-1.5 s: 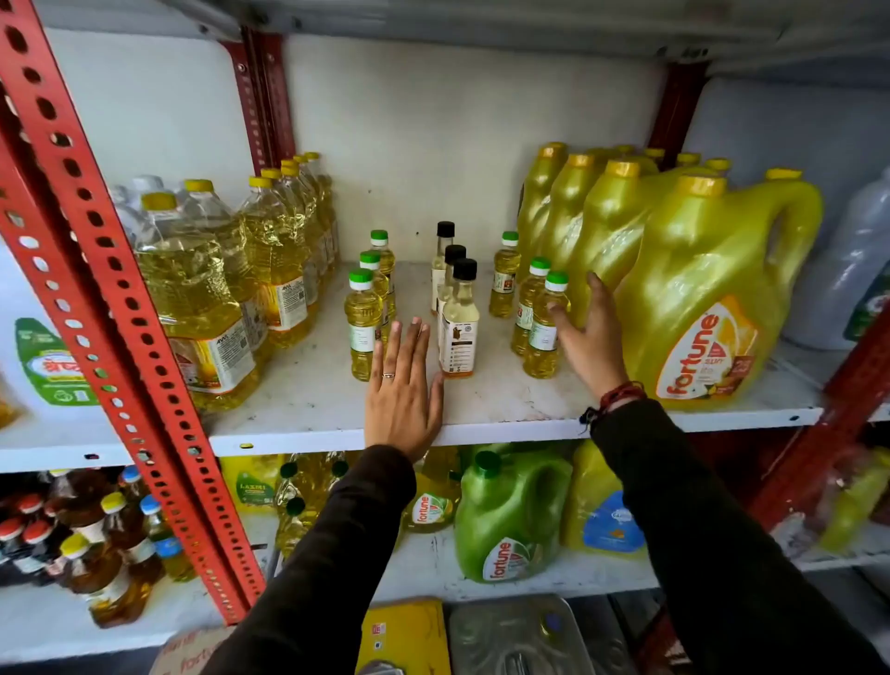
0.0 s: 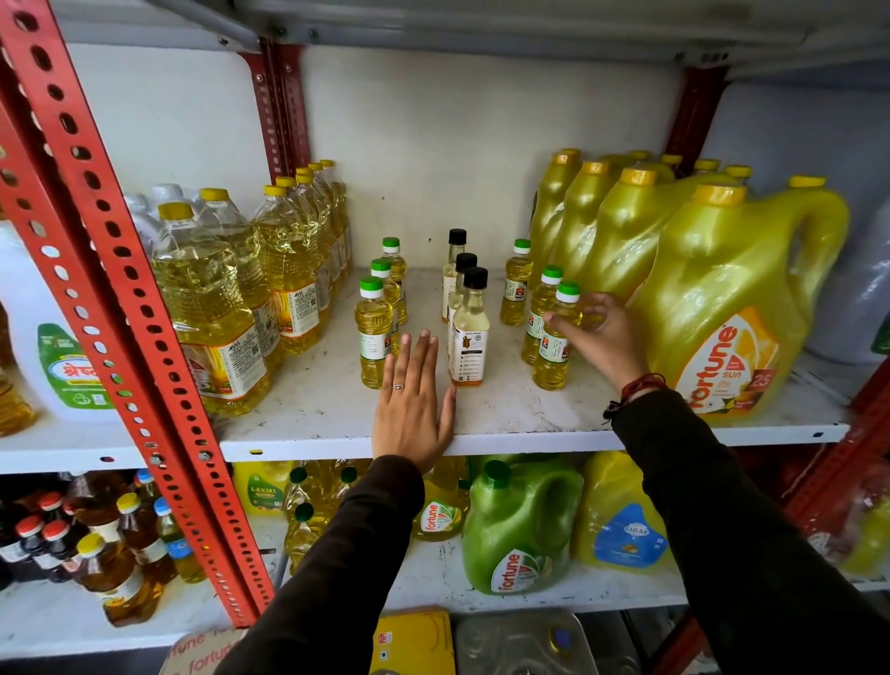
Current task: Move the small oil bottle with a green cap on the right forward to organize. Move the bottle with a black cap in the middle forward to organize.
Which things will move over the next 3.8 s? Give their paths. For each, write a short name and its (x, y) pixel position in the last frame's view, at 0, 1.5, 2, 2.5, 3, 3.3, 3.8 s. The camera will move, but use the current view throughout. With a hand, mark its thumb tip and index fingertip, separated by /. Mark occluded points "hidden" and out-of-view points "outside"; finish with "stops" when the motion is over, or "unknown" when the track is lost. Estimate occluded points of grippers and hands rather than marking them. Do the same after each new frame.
small green-capped oil bottle: (556, 341) (588, 375) (589, 364) stops
small black-capped bottle with white label: (469, 334) (469, 334) (469, 334) (466, 333) (462, 337) (460, 337) (468, 358)
left hand: (451, 385)/(427, 340) (450, 385)/(425, 339) (355, 389)/(333, 341) (345, 394)/(327, 345) stops
right hand: (545, 316)/(578, 300) (580, 358)/(603, 332) (496, 308)/(522, 273) (469, 312)/(476, 301) (454, 307)/(480, 295) (461, 310)/(470, 301) (467, 322)/(484, 313)

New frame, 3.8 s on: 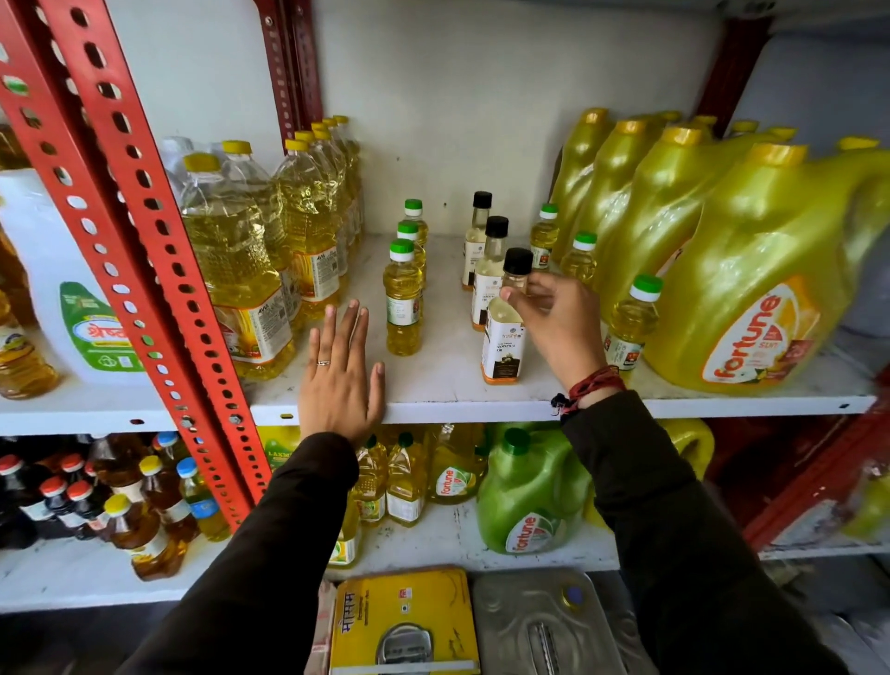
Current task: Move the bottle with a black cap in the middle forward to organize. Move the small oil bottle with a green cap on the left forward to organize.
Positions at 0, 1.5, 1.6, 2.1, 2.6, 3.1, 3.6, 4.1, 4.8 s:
small green-capped oil bottle: (403, 299) (403, 299) (403, 299) (400, 299) (398, 301) (398, 302) (404, 303) (401, 309) (402, 341)
right hand: (503, 287)/(519, 278) (505, 291)/(554, 250) (500, 267)/(555, 219) (395, 291)/(406, 265) (377, 285)/(415, 265) (389, 286)/(402, 268) (380, 284)/(410, 266) (383, 294)/(404, 278) (385, 327)/(408, 304)

